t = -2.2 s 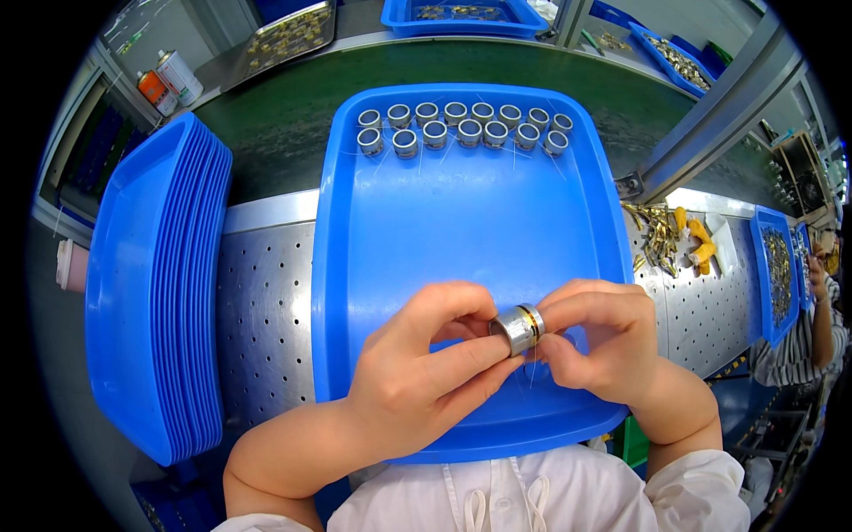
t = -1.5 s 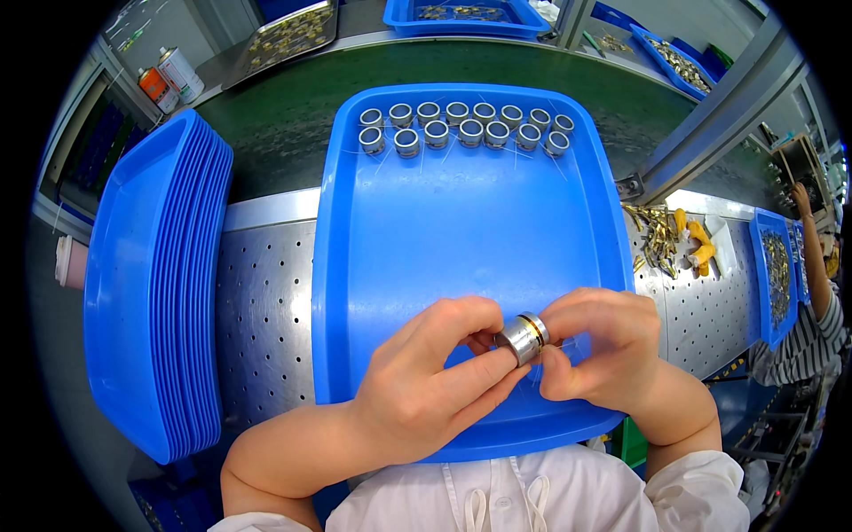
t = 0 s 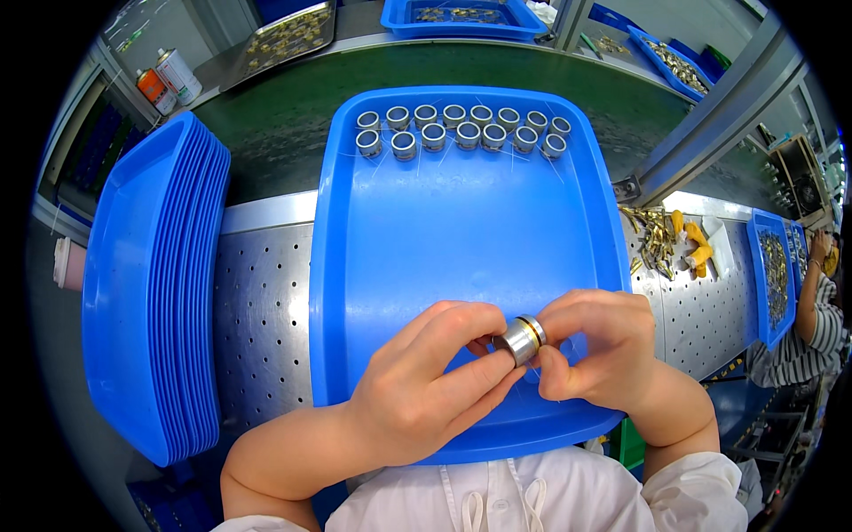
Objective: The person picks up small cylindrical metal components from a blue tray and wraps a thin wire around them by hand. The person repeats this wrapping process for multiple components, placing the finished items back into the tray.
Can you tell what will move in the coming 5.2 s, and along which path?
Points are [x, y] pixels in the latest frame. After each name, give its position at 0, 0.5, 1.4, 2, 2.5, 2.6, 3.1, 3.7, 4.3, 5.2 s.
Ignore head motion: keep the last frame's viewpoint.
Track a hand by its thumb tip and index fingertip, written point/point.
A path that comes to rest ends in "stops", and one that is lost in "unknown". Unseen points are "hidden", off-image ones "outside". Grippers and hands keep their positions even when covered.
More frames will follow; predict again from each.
silver metal cylinder with gold band and thin wire: [522, 339] [520, 328] [526, 331] [526, 325] [522, 339] [524, 340] [517, 325] [530, 309] [533, 337] [531, 363]
left hand: [507, 370]/[509, 354] [498, 364]/[509, 336] [485, 375]/[500, 342] [500, 364]/[510, 336] [501, 372]/[511, 354] [503, 374]/[513, 360] [488, 348]/[496, 332] [482, 345]/[476, 299] [499, 382]/[493, 327] [502, 390]/[521, 349]
right hand: [533, 347]/[538, 335] [533, 344]/[537, 331] [533, 346]/[537, 335] [534, 342]/[537, 329] [532, 347]/[543, 337] [537, 342]/[546, 332] [561, 305]/[557, 288] [541, 336]/[548, 311] [536, 364]/[538, 338] [533, 389]/[531, 366]

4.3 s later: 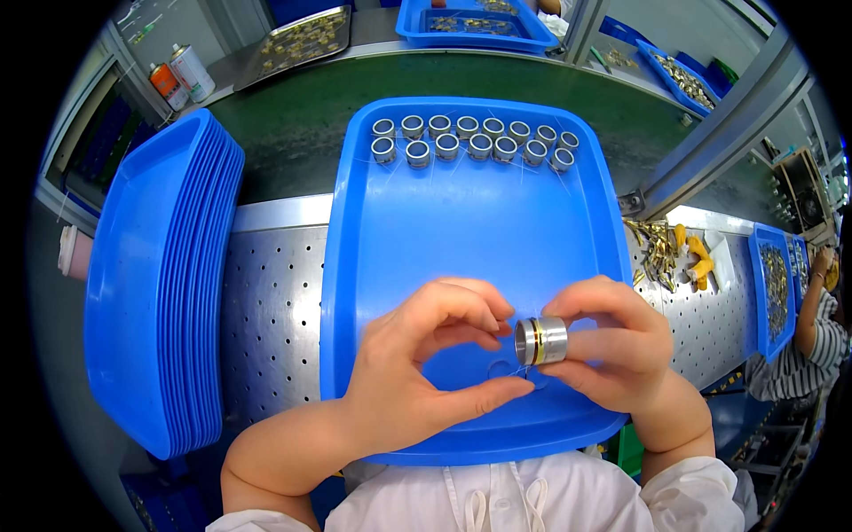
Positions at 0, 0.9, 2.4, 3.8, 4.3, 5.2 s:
silver metal cylinder with gold band and thin wire: [541, 340] [537, 365] [531, 368] [529, 366] [531, 377] [537, 337]
left hand: [506, 383]/[503, 330] [508, 391]/[529, 352] [513, 394]/[528, 329] [510, 408]/[520, 341] [514, 418]/[517, 355] [503, 365]/[505, 339]
right hand: [542, 367]/[545, 342] [539, 391]/[538, 369] [536, 391]/[535, 369] [528, 391]/[534, 369] [529, 394]/[534, 377] [538, 363]/[541, 338]

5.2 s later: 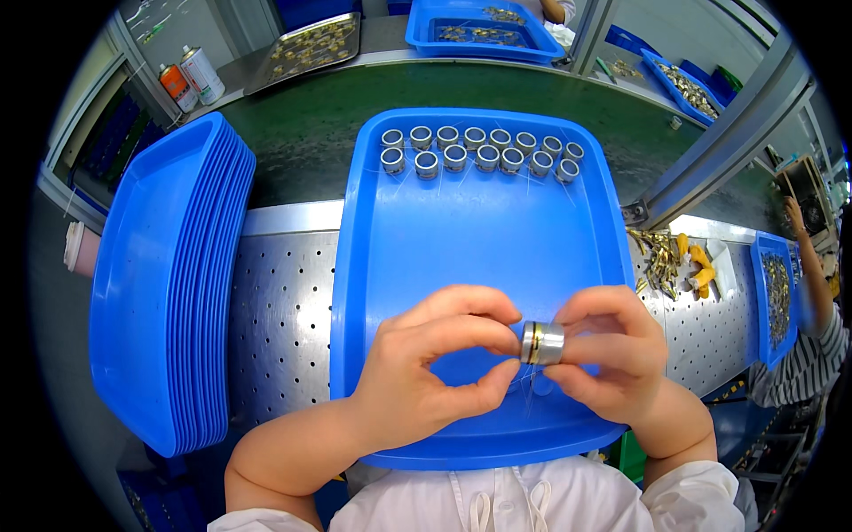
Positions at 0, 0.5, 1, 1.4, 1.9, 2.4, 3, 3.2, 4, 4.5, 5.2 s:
silver metal cylinder with gold band and thin wire: [542, 343] [528, 361] [529, 345] [527, 357] [526, 351] [527, 354] [525, 360] [531, 350] stops
left hand: [509, 370]/[511, 345] [500, 378]/[503, 358] [493, 374]/[507, 344] [503, 370]/[503, 355] [497, 369]/[502, 352] [501, 366]/[501, 355] [490, 363]/[495, 352] [493, 368]/[502, 350] [496, 372]/[505, 349] [493, 370]/[502, 350] [494, 363]/[503, 345]
right hand: [542, 368]/[546, 344] [526, 388]/[531, 363] [531, 371]/[535, 351] [523, 384]/[529, 356] [526, 375]/[532, 353] [526, 379]/[536, 356] [524, 381]/[528, 361] [531, 373]/[539, 353] [542, 384]/[537, 354] stops

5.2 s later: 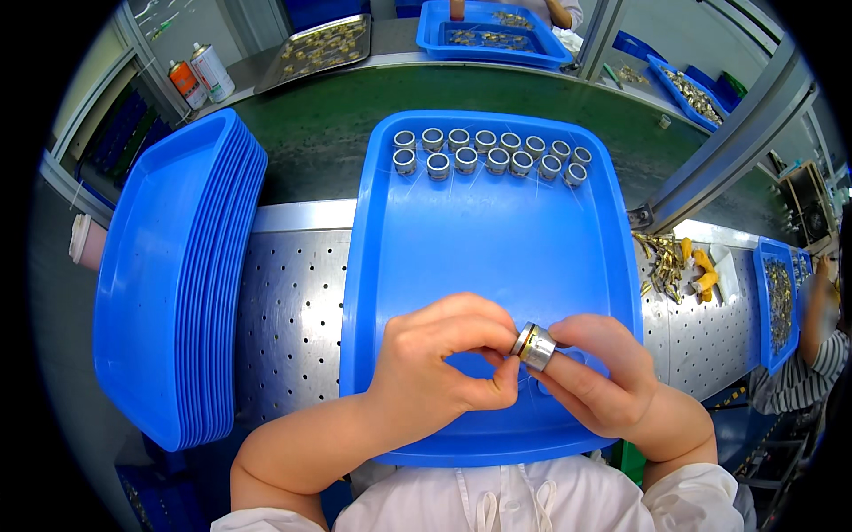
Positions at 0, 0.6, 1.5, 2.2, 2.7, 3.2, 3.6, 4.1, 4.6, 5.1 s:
right hand: [547, 383]/[542, 349] [539, 368]/[547, 347] [539, 372]/[542, 349] [535, 372]/[544, 352] [542, 362]/[551, 341] [537, 372]/[543, 346] [538, 370]/[545, 344] [538, 375]/[545, 346] [549, 388]/[540, 352] [540, 368]/[546, 347]

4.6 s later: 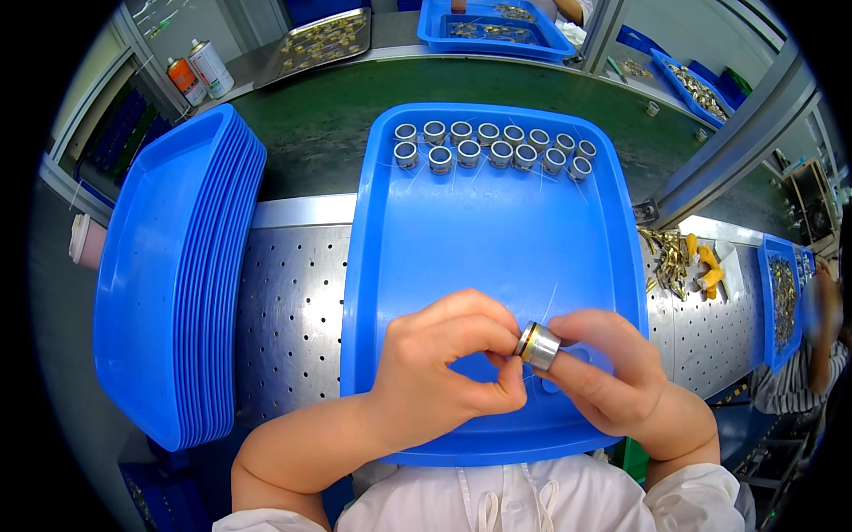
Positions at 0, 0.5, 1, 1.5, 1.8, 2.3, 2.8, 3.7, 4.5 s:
right hand: [554, 387]/[545, 350] [545, 366]/[552, 345] [547, 371]/[554, 343] [545, 368]/[550, 352] [545, 370]/[551, 347] [541, 370]/[551, 340] [554, 377]/[547, 347] [540, 375]/[552, 348] [543, 374]/[551, 342]

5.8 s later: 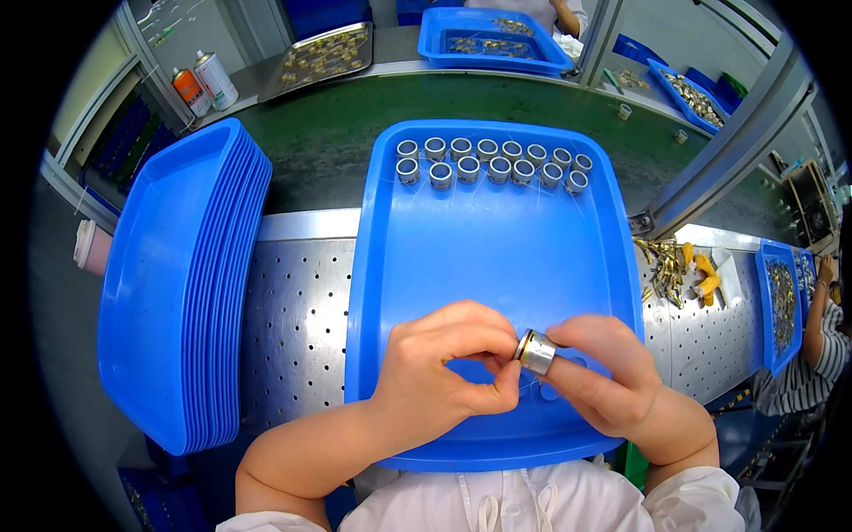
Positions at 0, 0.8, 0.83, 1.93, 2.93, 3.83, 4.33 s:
silver metal cylinder with gold band and thin wire: [535, 351] [537, 353] [538, 351] [543, 379] [546, 363] [545, 377] [547, 369]
left hand: [511, 366]/[514, 348] [512, 366]/[512, 354] [513, 367]/[514, 355] [522, 409]/[537, 354] [515, 389]/[530, 333] [518, 408]/[530, 349] [525, 405]/[538, 343]
right hand: [548, 381]/[548, 357] [537, 382]/[544, 354] [537, 382]/[544, 353] [546, 400]/[549, 378] [544, 387]/[549, 369] [539, 398]/[549, 380] [546, 398]/[553, 375]

